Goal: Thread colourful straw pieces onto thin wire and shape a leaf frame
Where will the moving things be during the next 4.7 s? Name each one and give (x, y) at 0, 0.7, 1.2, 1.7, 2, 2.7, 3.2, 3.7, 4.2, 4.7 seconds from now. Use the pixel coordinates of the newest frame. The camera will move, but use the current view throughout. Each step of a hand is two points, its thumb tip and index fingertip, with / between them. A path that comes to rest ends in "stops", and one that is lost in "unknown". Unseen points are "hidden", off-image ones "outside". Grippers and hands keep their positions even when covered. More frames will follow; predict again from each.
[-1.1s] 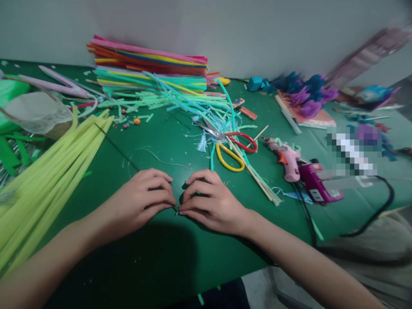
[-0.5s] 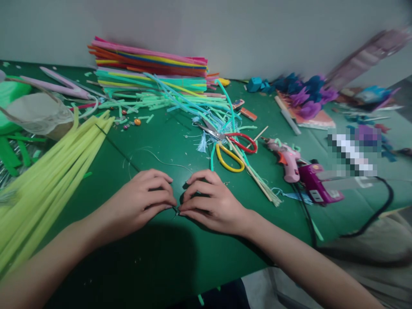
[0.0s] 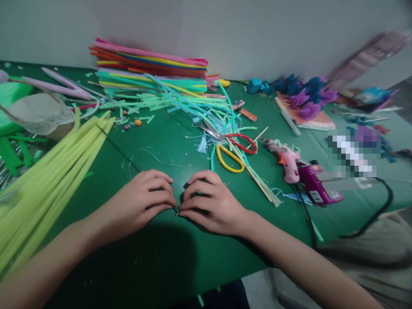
right hand: (182, 214)/(180, 210) (183, 210)/(182, 211) (186, 212)/(183, 214) (185, 217)/(183, 216) (182, 222)/(184, 217) (181, 228)/(180, 217) (181, 230)/(179, 220) (188, 214)/(187, 206) (182, 215)/(185, 213) (182, 218)/(184, 208)

